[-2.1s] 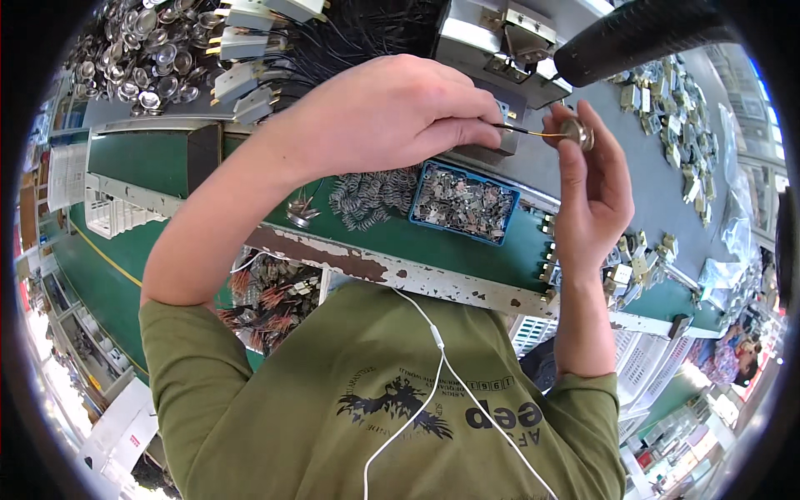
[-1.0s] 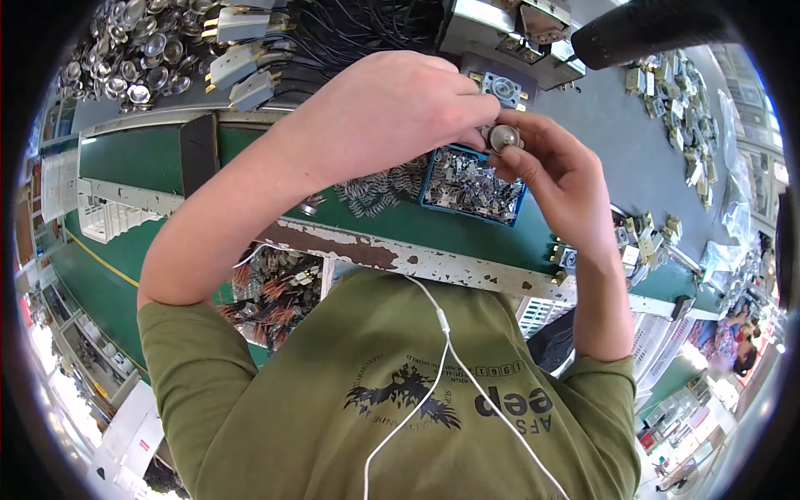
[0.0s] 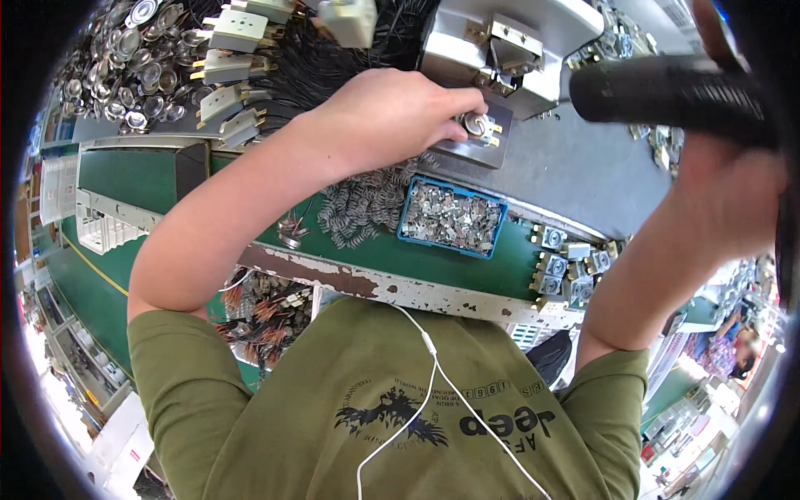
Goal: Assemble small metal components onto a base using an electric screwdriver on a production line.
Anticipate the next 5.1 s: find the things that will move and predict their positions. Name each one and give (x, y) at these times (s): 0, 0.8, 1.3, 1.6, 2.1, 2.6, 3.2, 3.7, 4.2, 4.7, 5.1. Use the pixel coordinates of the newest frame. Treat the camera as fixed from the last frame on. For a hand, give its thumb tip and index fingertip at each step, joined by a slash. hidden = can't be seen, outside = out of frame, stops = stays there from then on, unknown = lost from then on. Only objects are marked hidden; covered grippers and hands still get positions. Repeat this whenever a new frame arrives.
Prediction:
black electric screwdriver: (681, 97) (666, 37) (654, 35) (654, 101) (629, 92) (607, 87) (645, 116) (663, 69) (649, 27) (664, 27) (564, 23)
left hand: (456, 137)/(463, 112) (438, 128)/(462, 119) (455, 136)/(473, 116) (459, 132)/(476, 111) (456, 135)/(468, 112) (459, 136)/(474, 110) (454, 204)/(462, 193) (451, 232)/(450, 220) (454, 235)/(459, 220) (454, 229)/(461, 217) (455, 153)/(451, 141)

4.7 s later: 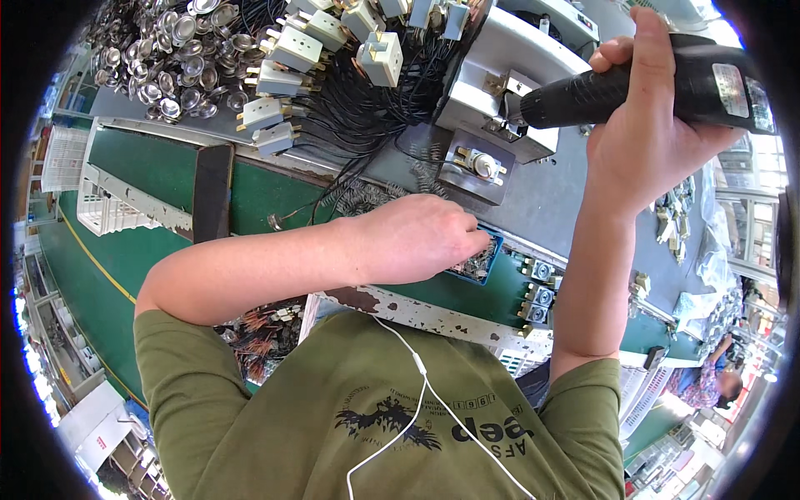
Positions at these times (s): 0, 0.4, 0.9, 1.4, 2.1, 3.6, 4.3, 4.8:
black electric screwdriver: (650, 90) (574, 88) (584, 111) (593, 115) (529, 113) (615, 108) stops
grey thermostat base with brass terminals: (481, 166) (481, 166) (481, 166) (481, 166) (481, 166) (301, 71) hidden hidden
left hand: (457, 254)/(464, 244) (467, 186)/(465, 175) (459, 179)/(455, 167) (453, 172)/(453, 163) (465, 160)/(463, 141) (302, 40)/(304, 16) (397, 144)/(407, 134) (401, 154)/(413, 147)

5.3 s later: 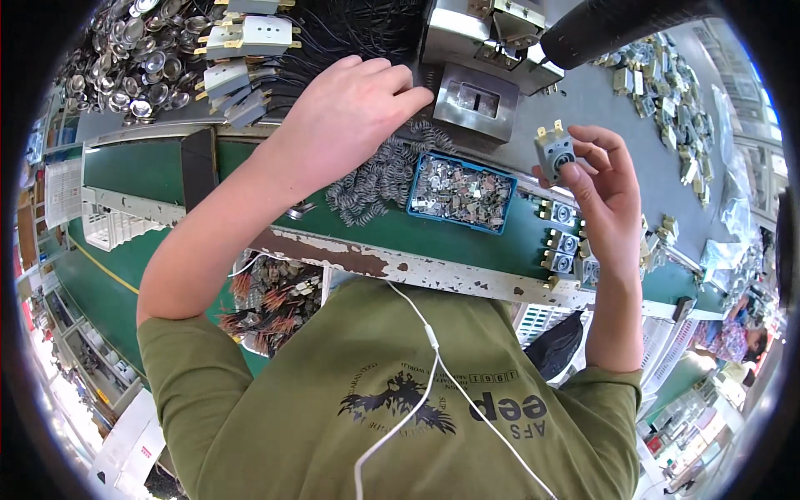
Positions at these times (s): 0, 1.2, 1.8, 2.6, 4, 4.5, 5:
grey thermostat base with brass terminals: (555, 152) (477, 96) stops
round metal capsule with black-sleeved tube: hidden hidden hidden (320, 215) (440, 212) (482, 208) (512, 206)
left hand: (387, 113)/(408, 103) (311, 122)/(323, 105) (300, 216)/(301, 185) (288, 210)/(279, 193) (241, 186)/(246, 169) (380, 84)/(388, 64) (429, 110)/(437, 86)
right hand: (564, 165)/(567, 124) (500, 112)/(473, 84) (345, 230)/(314, 223) (345, 191)/(329, 183) (363, 212)/(366, 174) (540, 139)/(532, 121) (503, 184)/(501, 174)

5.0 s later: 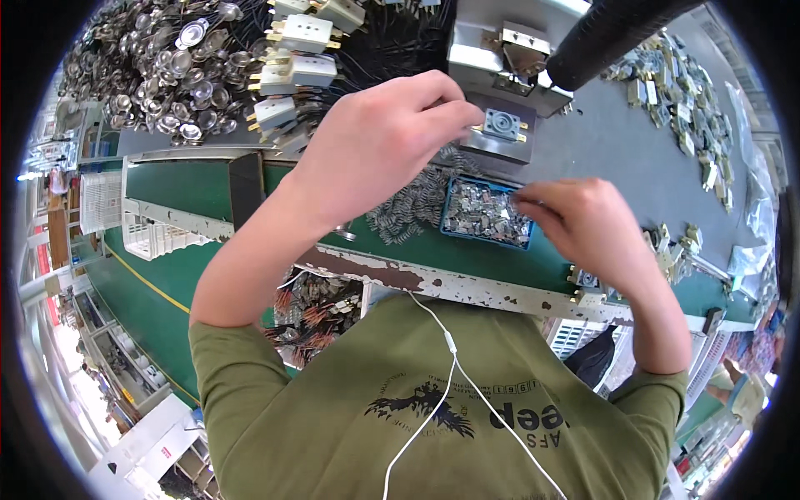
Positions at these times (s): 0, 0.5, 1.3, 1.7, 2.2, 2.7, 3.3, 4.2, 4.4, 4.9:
black electric screwdriver: (606, 35) (606, 35) (606, 35) (606, 35) (606, 35) (606, 35) (606, 35) (635, 43) (665, 68) (648, 28)
round metal capsule with black-sleeved tube: (532, 223) (561, 221) (564, 187) (535, 170) (530, 181) (533, 162) (502, 185) (503, 125) stops
left hand: (458, 139)/(464, 117) (497, 128)/(498, 121) (486, 172)/(498, 162) (486, 166)/(489, 150) (472, 181)/(474, 166) (466, 174)/(480, 161) (479, 190)/(470, 169) (489, 139)/(507, 118) stops
right hand: (527, 203)/(526, 194) (531, 230)/(532, 187) (554, 195)/(554, 170) (556, 164)/(527, 144) (549, 193)/(536, 157) (532, 182)/(530, 153) (523, 198)/(507, 164) unknown

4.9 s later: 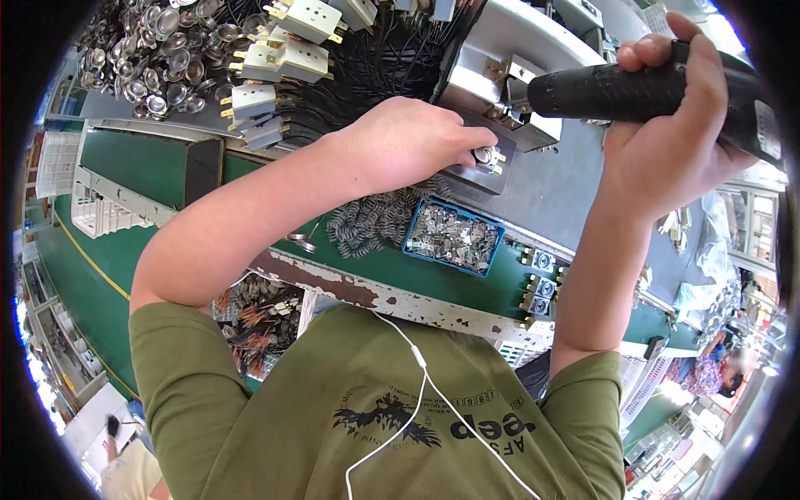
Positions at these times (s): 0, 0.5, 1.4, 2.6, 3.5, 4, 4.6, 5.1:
black electric screwdriver: (660, 97) (654, 94) (633, 143) (638, 157) (663, 109) (645, 60) (638, 133) (623, 109)
left hand: (459, 162)/(486, 143) (450, 153)/(482, 144) (465, 158)/(481, 140) (462, 204)/(474, 193) (466, 258)/(474, 248) (458, 190)/(473, 184) (452, 157)/(459, 151) (457, 162)/(457, 155)
right hand: (697, 53)/(708, 44) (671, 24)/(718, 43) (663, 73)/(654, 72) (697, 160)/(695, 149) (671, 34)/(676, 36) outside (596, 44)/(635, 31) (554, 44)/(633, 38)

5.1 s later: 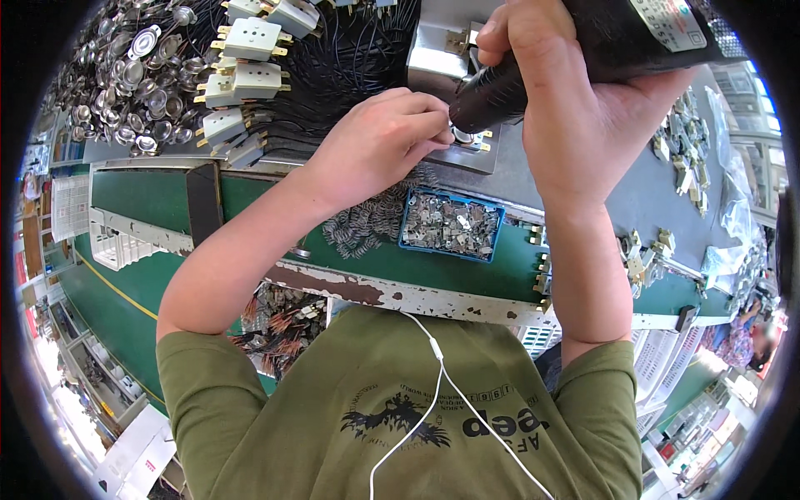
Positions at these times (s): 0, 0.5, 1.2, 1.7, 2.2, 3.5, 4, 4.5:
black electric screwdriver: (594, 50) (532, 40) (668, 46) (627, 31) stops
grey thermostat base with brass terminals: (468, 139) (468, 139) (481, 142) (276, 8) hidden hidden hidden hidden
round metal capsule with black-sleeved tube: (462, 132) (471, 129) (481, 135) hidden hidden hidden hidden hidden
round metal capsule with black-sleeved tube: hidden hidden hidden (301, 246) (301, 246) (301, 246) (297, 239) (516, 170)
left hand: (438, 146)/(437, 138) (441, 145)/(436, 120) (457, 160)/(467, 139) (293, 16)/outside (372, 82)/(387, 70) (355, 108)/(356, 83) (353, 105)/(356, 83) (394, 96)/(391, 81)
right hand: outside outside outside (680, 126)/(744, 114) (618, 215)/(642, 174) (475, 145)/(463, 119) (340, 257)/(304, 233) (489, 169)/(480, 154)

